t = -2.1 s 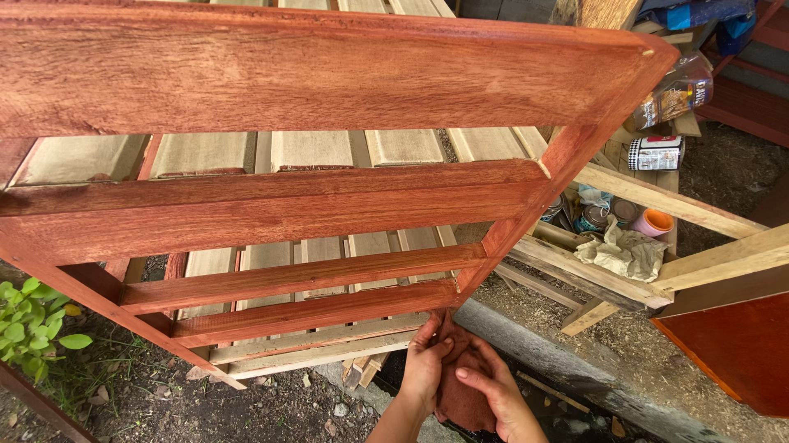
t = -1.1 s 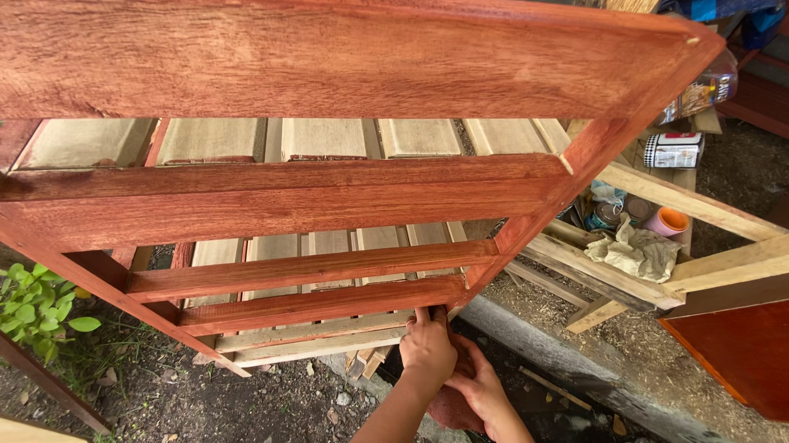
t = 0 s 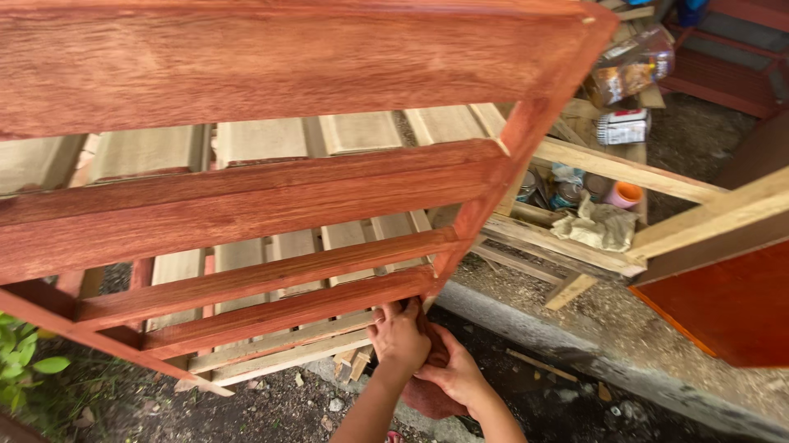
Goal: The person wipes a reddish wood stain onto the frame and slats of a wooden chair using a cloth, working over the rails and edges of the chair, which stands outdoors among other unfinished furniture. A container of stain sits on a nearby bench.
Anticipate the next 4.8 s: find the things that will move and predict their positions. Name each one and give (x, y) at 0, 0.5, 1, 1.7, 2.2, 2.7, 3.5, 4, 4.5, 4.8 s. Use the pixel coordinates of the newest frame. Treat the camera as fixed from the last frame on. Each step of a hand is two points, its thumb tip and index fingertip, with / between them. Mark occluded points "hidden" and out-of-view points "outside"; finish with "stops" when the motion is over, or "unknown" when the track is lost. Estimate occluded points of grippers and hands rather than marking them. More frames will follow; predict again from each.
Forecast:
reddish-brown staining cloth: (428, 384) (424, 380) (429, 377) (422, 372) (419, 384) (382, 380) (394, 391) (410, 376) (370, 400) (420, 381)
left hand: (414, 336)/(414, 296) (406, 337)/(407, 299) (410, 340)/(409, 301) (409, 342)/(418, 306) (390, 335)/(393, 335) (353, 349)/(340, 352) (381, 372)/(387, 351) (397, 350)/(401, 355) (348, 366)/(359, 361) (406, 346)/(413, 350)
right hand: (412, 370)/(425, 324) (415, 380)/(423, 327) (414, 373)/(418, 319) (406, 387)/(418, 331) (413, 397)/(419, 356) (382, 339)/(375, 346) (404, 333)/(398, 314) (412, 326)/(426, 293) (369, 349)/(370, 317) (425, 335)/(428, 303)

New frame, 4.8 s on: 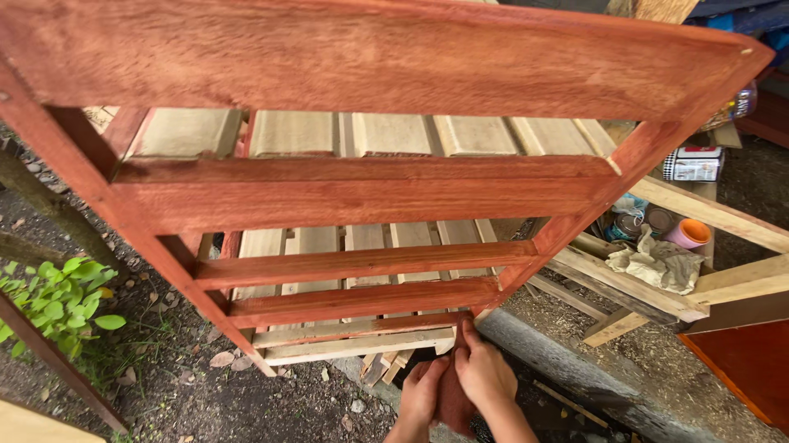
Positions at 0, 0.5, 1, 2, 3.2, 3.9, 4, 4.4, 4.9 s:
reddish-brown staining cloth: (452, 394) (443, 402) (409, 406) (301, 425) (300, 426) (309, 407) (318, 411) (322, 415) (274, 414)
left hand: (443, 356)/(448, 361) (434, 359)/(441, 368) (398, 365)/(408, 364) (279, 395)/(309, 378) (268, 398)/(283, 387) (275, 384)/(297, 380) (284, 385)/(303, 379) (288, 386)/(300, 377) (243, 403)/(245, 392)
right hand: (463, 348)/(468, 317) (453, 354)/(462, 323) (418, 360)/(425, 322) (297, 371)/(295, 335) (292, 365)/(292, 330) (295, 350)/(288, 327) (302, 354)/(289, 327) (305, 359)/(289, 329) (265, 362)/(273, 320)

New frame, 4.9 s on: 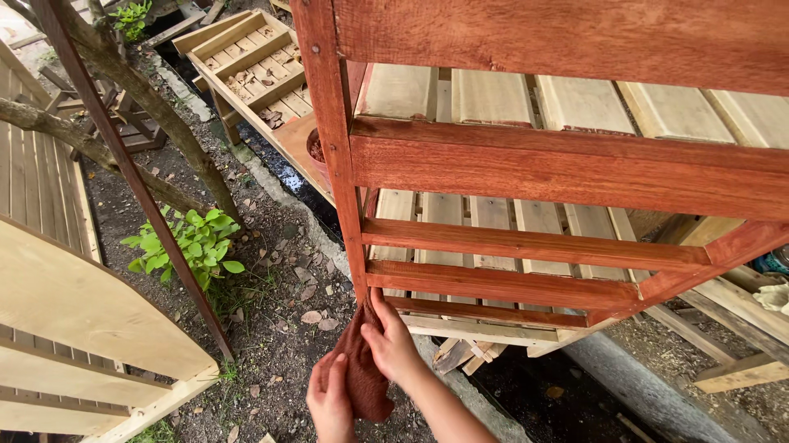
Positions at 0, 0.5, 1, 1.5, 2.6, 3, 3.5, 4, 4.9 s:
reddish-brown staining cloth: (365, 373) (369, 377) (375, 380) (377, 383) (408, 406) (376, 393) (413, 404) (388, 393) (379, 393)
left hand: (340, 356)/(341, 347) (349, 349)/(349, 341) (351, 350)/(355, 342) (351, 350)/(359, 343) (386, 359)/(402, 358) (358, 365)/(362, 366) (398, 368)/(401, 365) (372, 369)/(373, 361) (366, 371)/(363, 360)
right hand: (362, 324)/(372, 288) (364, 334)/(371, 291) (364, 328)/(368, 281) (366, 330)/(370, 288) (405, 359)/(398, 327) (373, 351)/(377, 317) (418, 359)/(420, 331) (385, 345)/(383, 312) (363, 350)/(366, 309)

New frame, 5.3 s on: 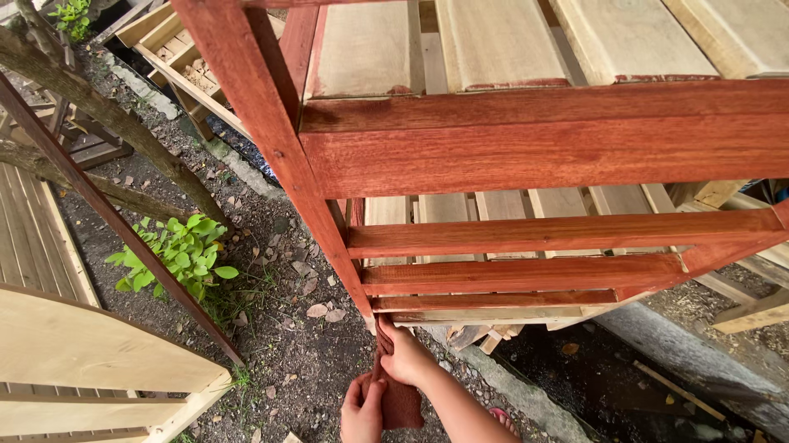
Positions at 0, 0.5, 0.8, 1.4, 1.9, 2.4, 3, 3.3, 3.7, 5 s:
reddish-brown staining cloth: (398, 397) (430, 411) (439, 409) (407, 406) (421, 398) (429, 396) (438, 397) (426, 396) (451, 396) (451, 406)
left hand: (383, 371)/(378, 363) (415, 366)/(423, 357) (423, 367)/(429, 357) (383, 365)/(389, 356) (402, 363)/(405, 351) (407, 359)/(412, 345) (415, 354)/(420, 345) (410, 365)/(408, 352) (439, 370)/(432, 353) (438, 375)/(432, 363)
right hand: (385, 357)/(379, 311) (419, 354)/(412, 320) (433, 355)/(412, 316) (398, 350)/(386, 315) (404, 340)/(386, 317) (410, 335)/(392, 319) (407, 340)/(393, 324) (416, 346)/(393, 311) (444, 341)/(430, 306) (453, 347)/(458, 308)

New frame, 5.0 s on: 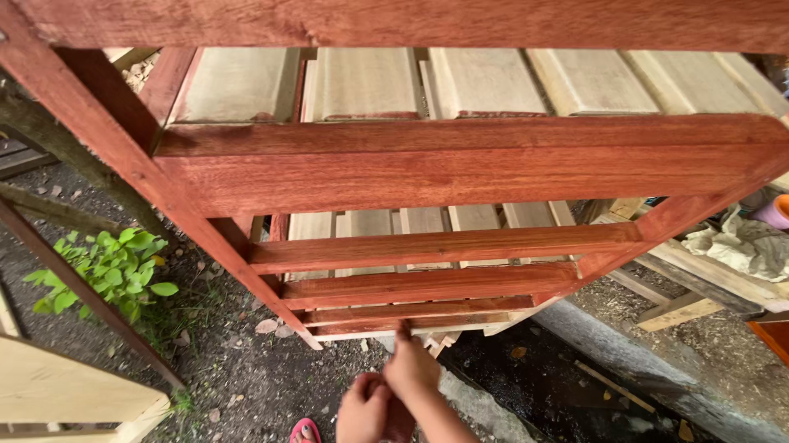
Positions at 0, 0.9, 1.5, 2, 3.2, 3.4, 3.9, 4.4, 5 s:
reddish-brown staining cloth: (397, 416) (458, 413) (351, 436) (406, 414) (367, 421) (402, 417) (477, 408) (481, 376) (498, 369)
left hand: (384, 386)/(380, 374) (448, 386)/(437, 369) (336, 406)/(326, 392) (395, 387)/(387, 371) (354, 398)/(347, 380) (390, 393)/(380, 373) (474, 388)/(465, 365) (469, 378)/(463, 359) (479, 366)/(472, 353)
right hand: (399, 357)/(405, 318) (451, 354)/(443, 320) (342, 375)/(339, 335) (402, 354)/(383, 326) (364, 362)/(344, 331) (402, 359)/(384, 324) (478, 357)/(473, 319) (493, 357)/(501, 322) (511, 349)/(493, 343)

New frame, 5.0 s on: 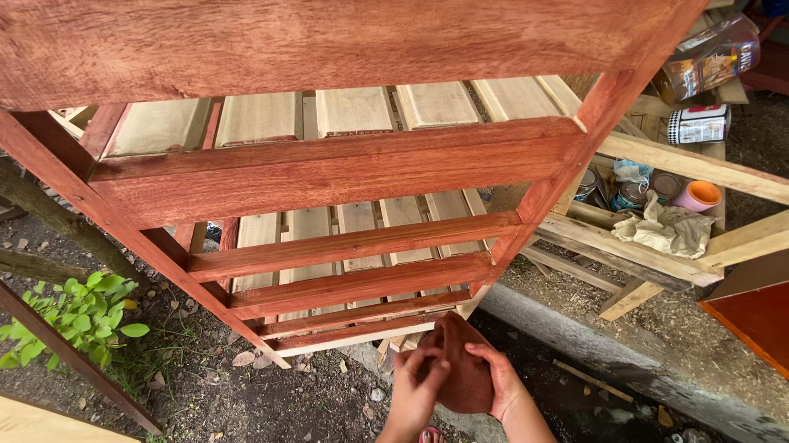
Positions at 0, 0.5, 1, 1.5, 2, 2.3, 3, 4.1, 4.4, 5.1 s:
reddish-brown staining cloth: (462, 367) (479, 392) (485, 369) (487, 366) (484, 377) (478, 375) (481, 371) (481, 380) (471, 382) (468, 377)
left hand: (442, 366)/(437, 355) (437, 324)/(438, 330) (413, 329)/(425, 330) (478, 352)/(460, 315) (469, 361)/(463, 320) (461, 347)/(461, 313) (462, 349)/(465, 311) (467, 344)/(449, 317) (455, 343)/(454, 318) (440, 311)/(438, 307)
right hand: (471, 346)/(458, 344) (495, 369)/(462, 348) (540, 362)/(505, 349) (501, 372)/(494, 346) (491, 380)/(480, 354) (483, 373)/(480, 353) (484, 366)/(482, 351) (484, 374)/(483, 359) (474, 380)/(470, 361) (477, 379)/(474, 362)

